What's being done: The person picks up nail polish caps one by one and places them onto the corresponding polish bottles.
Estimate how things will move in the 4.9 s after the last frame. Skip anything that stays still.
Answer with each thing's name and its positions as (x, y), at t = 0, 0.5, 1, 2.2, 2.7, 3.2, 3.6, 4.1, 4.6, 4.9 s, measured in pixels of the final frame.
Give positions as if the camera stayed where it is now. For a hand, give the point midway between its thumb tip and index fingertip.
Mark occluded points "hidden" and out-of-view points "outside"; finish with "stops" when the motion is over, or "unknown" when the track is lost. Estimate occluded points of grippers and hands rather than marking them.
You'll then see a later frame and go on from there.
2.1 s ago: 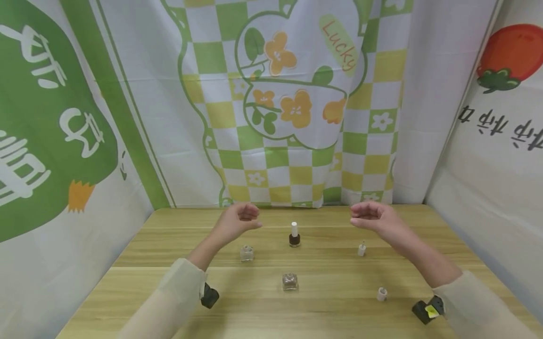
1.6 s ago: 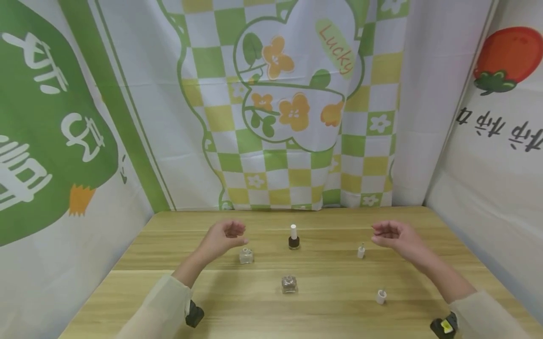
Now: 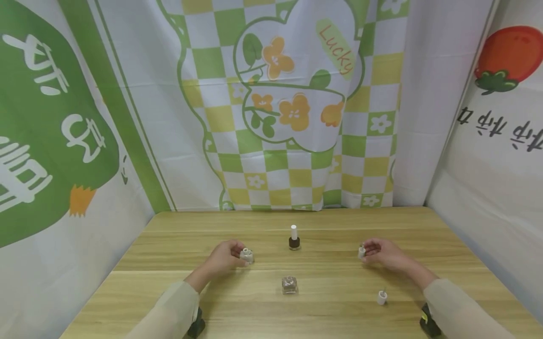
clear nail polish bottle: (246, 256) (247, 256) (246, 256) (247, 249) (249, 246) (253, 245) (259, 246) (269, 253) (281, 262) (287, 266)
white nail polish brush cap: (361, 252) (361, 252) (362, 252) (364, 247) (367, 239) (367, 238) (356, 239) (345, 246) (335, 251) (332, 255)
left hand: (240, 255) (241, 256) (240, 256) (241, 249) (244, 245) (248, 244) (254, 247) (263, 254) (274, 263) (281, 266)
right hand: (352, 252) (351, 253) (351, 252) (353, 247) (355, 239) (355, 237) (345, 240) (334, 247) (326, 253) (322, 256)

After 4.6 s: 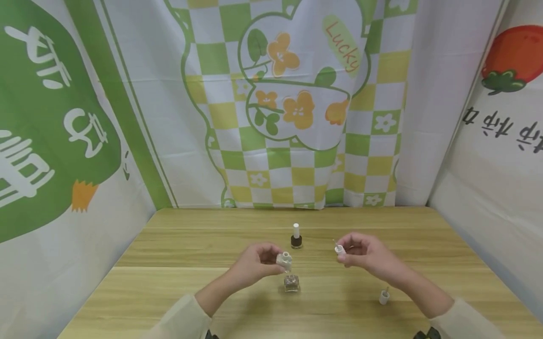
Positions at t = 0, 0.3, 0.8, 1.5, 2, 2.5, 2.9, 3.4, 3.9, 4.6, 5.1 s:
clear nail polish bottle: (284, 261) (290, 265) (297, 271) (302, 277) (304, 279) (305, 281) (306, 283) (308, 283) stops
white nail polish brush cap: (340, 250) (337, 254) (333, 260) (330, 263) (328, 265) (327, 266) (325, 269) (321, 270) (317, 272) stops
left hand: (277, 262) (284, 264) (291, 270) (295, 277) (297, 279) (298, 281) (299, 282) (301, 283) stops
right hand: (329, 252) (326, 255) (320, 260) (316, 264) (314, 266) (313, 267) (310, 271) (307, 272) (304, 273) stops

